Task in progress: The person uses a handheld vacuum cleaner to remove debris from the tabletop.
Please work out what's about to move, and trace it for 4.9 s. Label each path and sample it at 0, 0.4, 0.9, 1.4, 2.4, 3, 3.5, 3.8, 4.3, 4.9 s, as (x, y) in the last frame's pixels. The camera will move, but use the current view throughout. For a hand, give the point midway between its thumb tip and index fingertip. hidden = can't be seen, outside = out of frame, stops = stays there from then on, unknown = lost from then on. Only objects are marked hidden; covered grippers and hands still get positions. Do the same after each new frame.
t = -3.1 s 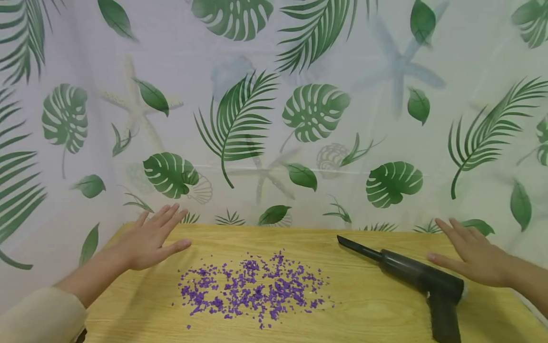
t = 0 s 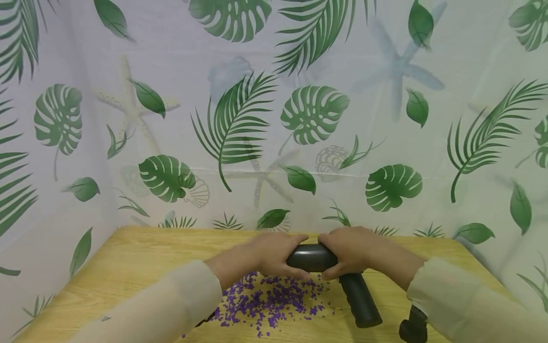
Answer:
black handheld vacuum cleaner: (320, 257) (312, 252) (300, 231) (302, 232) (333, 220) (352, 220) (357, 229) (357, 232) (370, 236) (388, 243)
left hand: (313, 249) (301, 254) (290, 238) (293, 239) (276, 237) (298, 236) (303, 242) (301, 242) (312, 248) (326, 257)
right hand: (328, 257) (318, 251) (335, 231) (321, 250) (356, 234) (371, 230) (373, 238) (370, 241) (383, 244) (401, 248)

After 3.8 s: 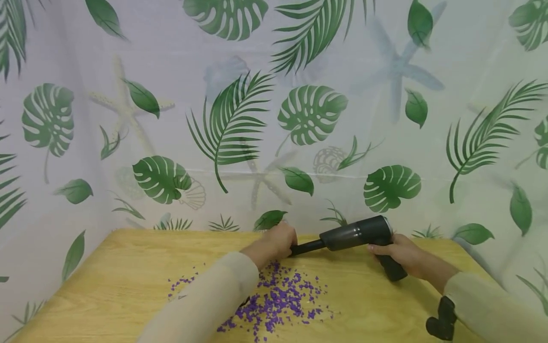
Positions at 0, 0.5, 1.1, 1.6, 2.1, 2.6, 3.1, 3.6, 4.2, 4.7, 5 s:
black handheld vacuum cleaner: (355, 233) (369, 238) (387, 244) (394, 249) (393, 253) (403, 250) (407, 258) (398, 251) (385, 240) (369, 236) (366, 233)
left hand: (299, 244) (310, 250) (324, 259) (327, 266) (328, 270) (342, 280) (344, 293) (336, 279) (324, 263) (312, 257) (308, 257)
right hand: (369, 243) (382, 246) (399, 250) (409, 257) (412, 262) (429, 255) (436, 261) (428, 255) (410, 246) (394, 241) (388, 240)

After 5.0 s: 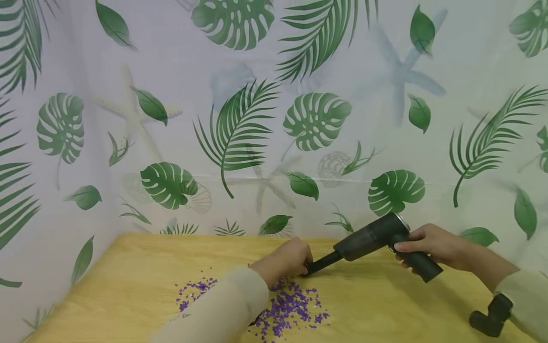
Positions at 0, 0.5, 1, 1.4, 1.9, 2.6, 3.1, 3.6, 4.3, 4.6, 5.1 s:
black handheld vacuum cleaner: (371, 237) (367, 240) (353, 239) (345, 237) (329, 238) (297, 236) (277, 235) (249, 239) (267, 235) (275, 234) (289, 233)
left hand: (313, 261) (308, 257) (296, 255) (286, 254) (275, 254) (248, 255) (230, 256) (207, 265) (222, 263) (229, 262) (243, 262)
right hand: (394, 244) (389, 247) (373, 247) (362, 247) (348, 248) (319, 243) (300, 242) (277, 243) (292, 236) (300, 235) (313, 234)

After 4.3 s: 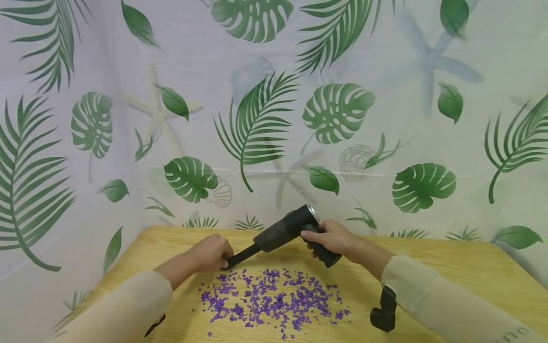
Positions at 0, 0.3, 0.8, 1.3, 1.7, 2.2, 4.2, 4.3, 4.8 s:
black handheld vacuum cleaner: (285, 230) (293, 229) (308, 229) (329, 228) (346, 231) (366, 232) (400, 258) (397, 259) (401, 252)
left hand: (241, 256) (248, 256) (262, 256) (280, 255) (294, 256) (310, 258) (348, 297) (346, 295) (342, 284)
right hand: (311, 232) (319, 231) (332, 230) (353, 232) (370, 235) (388, 236) (426, 254) stops

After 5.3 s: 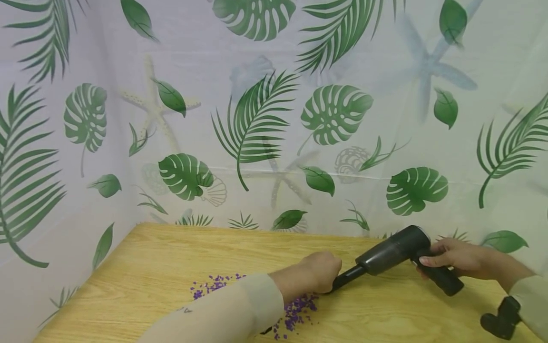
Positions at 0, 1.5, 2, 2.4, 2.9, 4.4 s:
black handheld vacuum cleaner: (392, 251) (379, 252) (369, 243) (356, 241) (359, 242) (374, 256)
left hand: (331, 272) (321, 282) (311, 267) (301, 265) (305, 272) (324, 297)
right hand: (417, 256) (405, 256) (394, 248) (382, 246) (383, 247) (397, 255)

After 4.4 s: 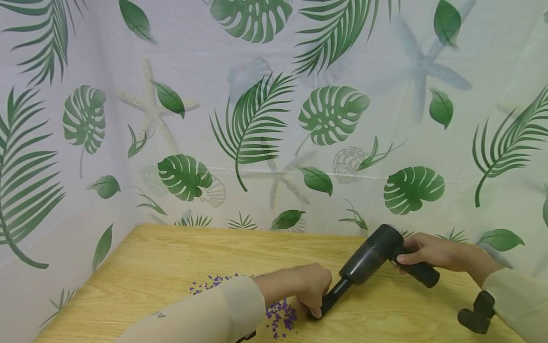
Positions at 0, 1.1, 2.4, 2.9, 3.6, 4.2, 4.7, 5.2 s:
black handheld vacuum cleaner: (372, 255) (353, 248) (356, 263) (342, 239) (340, 244) (340, 251) (339, 260) (343, 259)
left hand: (322, 296) (300, 283) unknown
right hand: (394, 254) (377, 250) (381, 260) (367, 246) (366, 250) (366, 254) (367, 260) (370, 260)

